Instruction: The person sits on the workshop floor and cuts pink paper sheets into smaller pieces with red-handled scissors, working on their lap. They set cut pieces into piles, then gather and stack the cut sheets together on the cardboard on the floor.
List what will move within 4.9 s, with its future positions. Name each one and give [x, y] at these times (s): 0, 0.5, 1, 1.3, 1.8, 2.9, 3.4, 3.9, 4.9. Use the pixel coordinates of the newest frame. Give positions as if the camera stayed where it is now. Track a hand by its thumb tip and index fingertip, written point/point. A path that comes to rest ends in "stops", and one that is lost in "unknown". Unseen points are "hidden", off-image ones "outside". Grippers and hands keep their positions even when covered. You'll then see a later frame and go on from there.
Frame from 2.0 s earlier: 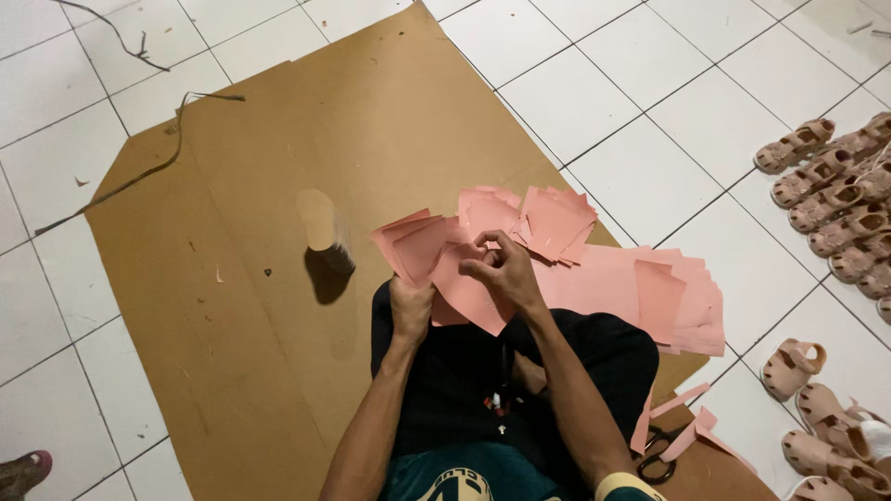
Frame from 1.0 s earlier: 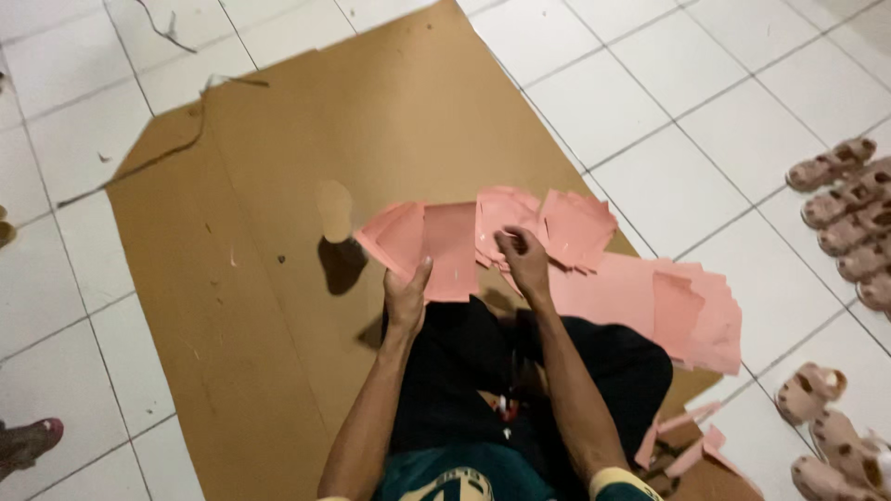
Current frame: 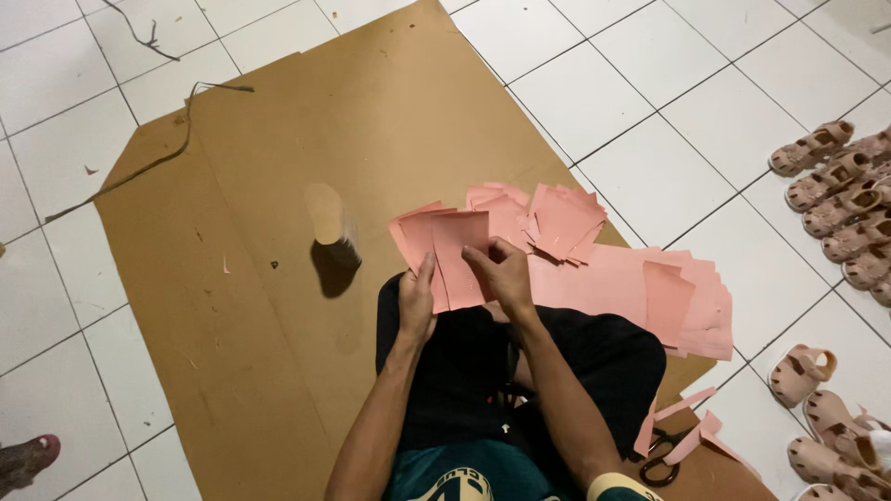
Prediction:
handful of cut pink paper pieces: [437, 256] [395, 250] [431, 249] [455, 254] [441, 274] [365, 287] [568, 309] [685, 298] [669, 299]
single pink paper piece: [465, 256] [496, 241] [514, 242] [493, 253] [486, 272] [558, 219] hidden hidden hidden
left hand: [427, 257]/[443, 255] [403, 257]/[411, 252] [446, 265]/[445, 260] [468, 269]/[475, 271] [441, 280]/[449, 274] [364, 302]/[367, 287] [542, 307]/[542, 313] [618, 314]/[602, 298] [501, 228]/[459, 207]
right hand: [467, 253]/[469, 254] [507, 233]/[503, 228] [532, 228]/[520, 238] [492, 236]/[479, 248] [486, 247]/[482, 238] [526, 210]/[547, 216] [596, 327]/[588, 319] [685, 302]/[709, 294] [568, 239]/[598, 241]

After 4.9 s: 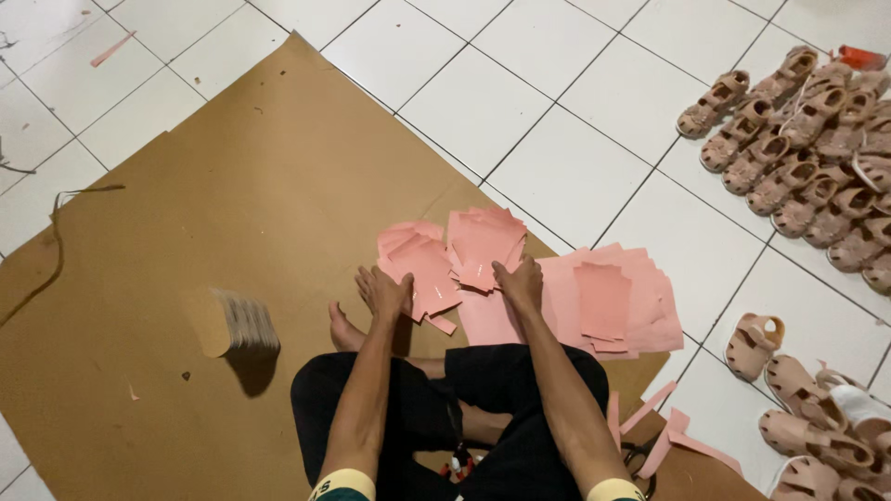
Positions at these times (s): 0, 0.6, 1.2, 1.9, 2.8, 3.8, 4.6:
loose pile of cut pink paper: [418, 267] [424, 272] [426, 272] [409, 269] [347, 258] [354, 267] [354, 267]
compact pile of cut pink paper: [484, 246] [473, 245] [480, 248] [474, 244] [485, 225] stops
stack of large pink paper sheets: [571, 302] [571, 302] [571, 302] [571, 302] [571, 302] [584, 304] [594, 297]
left hand: [417, 267]/[370, 254] [417, 264]/[379, 253] [422, 266]/[393, 250] [407, 258]/[396, 249] [344, 238]/[297, 211] [528, 309]/[516, 300] [553, 273]/[530, 253]
right hand: [488, 261]/[521, 253] [461, 250]/[500, 238] [469, 249]/[498, 234] [466, 248]/[500, 229] [514, 245]/[541, 228] [591, 307]/[621, 284] [616, 294]/[631, 299]

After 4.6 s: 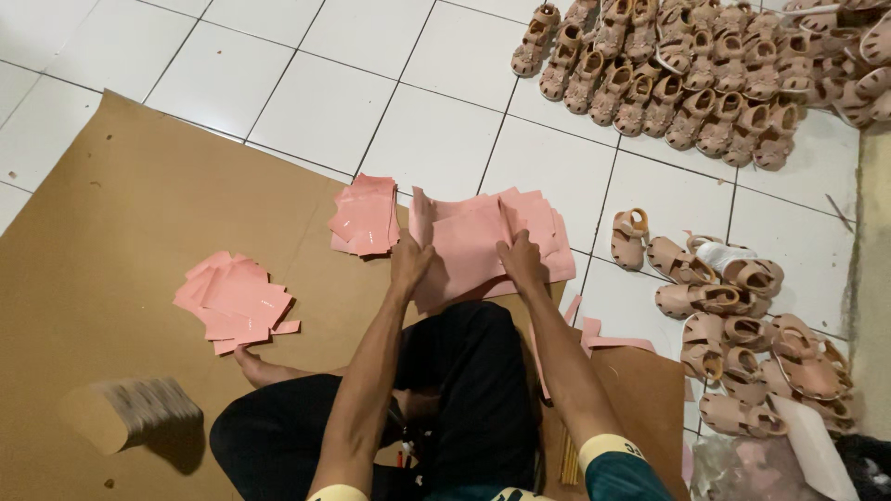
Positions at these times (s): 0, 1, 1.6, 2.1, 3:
stack of large pink paper sheets: [480, 246] [478, 243] [474, 242] [491, 234] [506, 229]
left hand: [434, 238]/[410, 228] [429, 222]/[404, 218] [420, 231]/[401, 218] [484, 265]/[482, 246] [497, 236]/[489, 234]
right hand: [497, 237]/[513, 236] [537, 213]/[542, 211] [521, 209]/[529, 199] [538, 204]/[547, 180] [517, 234]/[511, 235]

